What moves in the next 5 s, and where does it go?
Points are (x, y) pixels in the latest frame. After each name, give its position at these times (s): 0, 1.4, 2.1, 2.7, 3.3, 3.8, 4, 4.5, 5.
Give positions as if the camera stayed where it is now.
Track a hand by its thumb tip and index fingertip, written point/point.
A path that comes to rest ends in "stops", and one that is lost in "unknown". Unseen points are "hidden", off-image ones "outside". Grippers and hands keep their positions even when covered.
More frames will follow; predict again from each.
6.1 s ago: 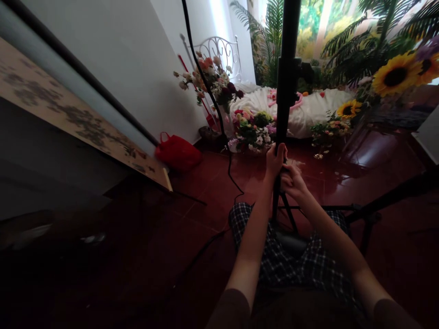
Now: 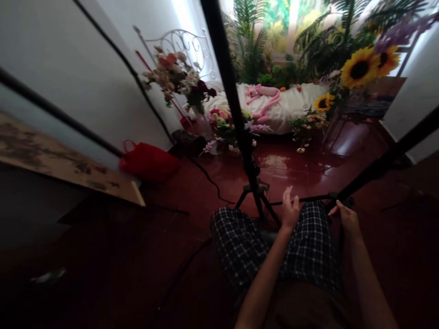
black light stand: (388, 159) (414, 133) (420, 131) (421, 133) (429, 132) (429, 133) (417, 142) (408, 141) (413, 140)
right hand: (336, 200)/(332, 214) (409, 157)/(393, 173) (401, 165)/(395, 167) (398, 166)/(403, 161) (425, 153)/outside unknown

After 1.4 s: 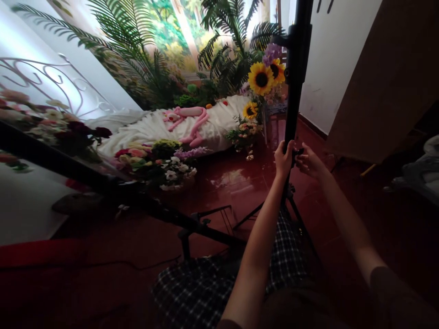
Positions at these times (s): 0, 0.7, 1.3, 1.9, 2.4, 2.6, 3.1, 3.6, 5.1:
black light stand: (291, 126) (291, 125) (291, 126) (291, 125) (291, 126) (289, 135) (290, 134) (290, 132) (291, 130)
left hand: (291, 139)/(293, 149) (292, 139)/(295, 148) (291, 139)/(294, 148) (292, 139)/(294, 149) (292, 140)/(294, 145) (301, 146)/(289, 139) (294, 148)/(289, 142) (295, 148)/(292, 146) (298, 146)/(292, 149)
right hand: (302, 142)/(299, 158) (299, 151)/(298, 153) (298, 152)/(300, 147) (300, 140)/(307, 130) unknown

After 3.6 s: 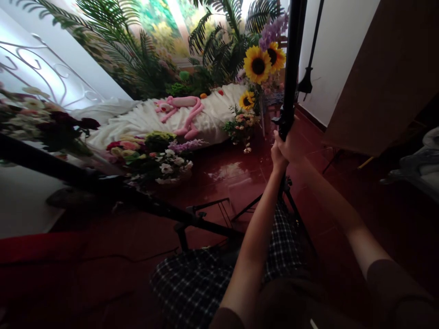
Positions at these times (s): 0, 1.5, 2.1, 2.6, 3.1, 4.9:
black light stand: (125, 193) (125, 193) (125, 193) (125, 193) (67, 194) (62, 208)
black light stand: (285, 123) (286, 121) (286, 122) (285, 136) (269, 168) (269, 168)
left hand: (291, 140)/(289, 138) (294, 138)/(289, 142) (291, 145)/(286, 141) (183, 200)/(184, 201) (107, 196)/(148, 192) (104, 210)/(152, 199)
right hand: (269, 136)/(272, 123) (293, 139)/(294, 139) (291, 141)/(293, 142) (294, 143)/(297, 144) unknown

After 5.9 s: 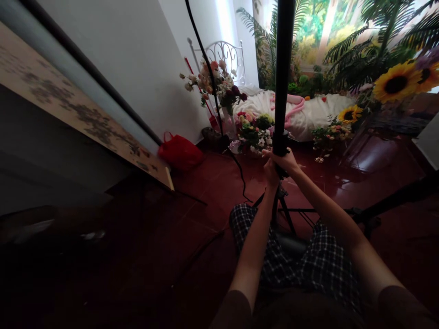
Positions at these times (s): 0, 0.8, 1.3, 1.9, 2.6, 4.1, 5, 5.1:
black light stand: (279, 142) (278, 145) (280, 140) (280, 142) (281, 142) (282, 145) (297, 145) (297, 145)
black light stand: (408, 193) (408, 193) (408, 193) (408, 193) (408, 193) (408, 193) outside outside
left hand: (271, 156)/(279, 159) (280, 158)/(282, 163) (280, 155)/(282, 160) (280, 156)/(282, 162) (269, 156)/(285, 162) (274, 179)/(276, 176) (432, 192)/(418, 176) outside/(429, 173)
right hand: (262, 150)/(271, 157) (263, 119)/(270, 124) (280, 177)/(292, 174) (290, 165)/(286, 183) (291, 167)/(290, 183) (294, 179)/(293, 194) (416, 244)/(404, 258) (420, 246)/(407, 259)

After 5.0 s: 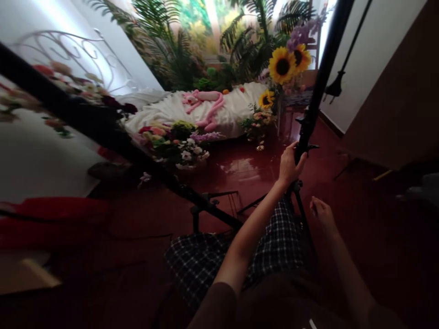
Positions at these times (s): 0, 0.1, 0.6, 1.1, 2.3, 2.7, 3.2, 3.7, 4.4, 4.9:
left hand: (306, 154)/(299, 144) (310, 145)/(303, 138) (309, 138)/(307, 141) (309, 139)/(306, 139) stops
right hand: (312, 196)/(312, 209) (314, 197)/(313, 209) (318, 166)/(308, 182) (308, 139)/(312, 150) (309, 150)/(315, 145) (298, 123)/(303, 127) (312, 104)/(314, 100) (317, 149)/(312, 142) (310, 137)/(314, 140) (319, 143)/(312, 144)

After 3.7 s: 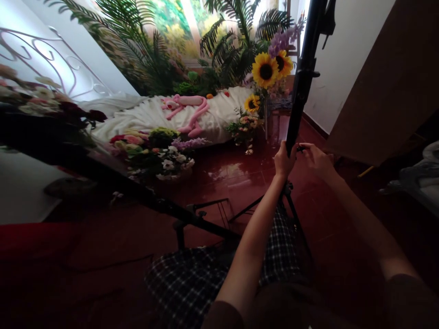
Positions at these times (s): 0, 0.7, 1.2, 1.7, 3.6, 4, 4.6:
black light stand: (115, 182) (115, 182) (115, 182) (115, 182) (108, 175) (101, 177) (86, 187)
black light stand: (294, 126) (293, 126) (293, 126) (294, 126) hidden hidden (256, 180)
left hand: (297, 145)/(292, 144) (296, 146)/(291, 145) (296, 145)/(292, 146) (296, 145)/(292, 146) (138, 187)/(159, 188) (139, 189)/(159, 190) (130, 199)/(156, 189)
right hand: (303, 152)/(299, 146) (296, 140)/(300, 143) (304, 146)/(299, 147) (305, 149)/(297, 147) unknown

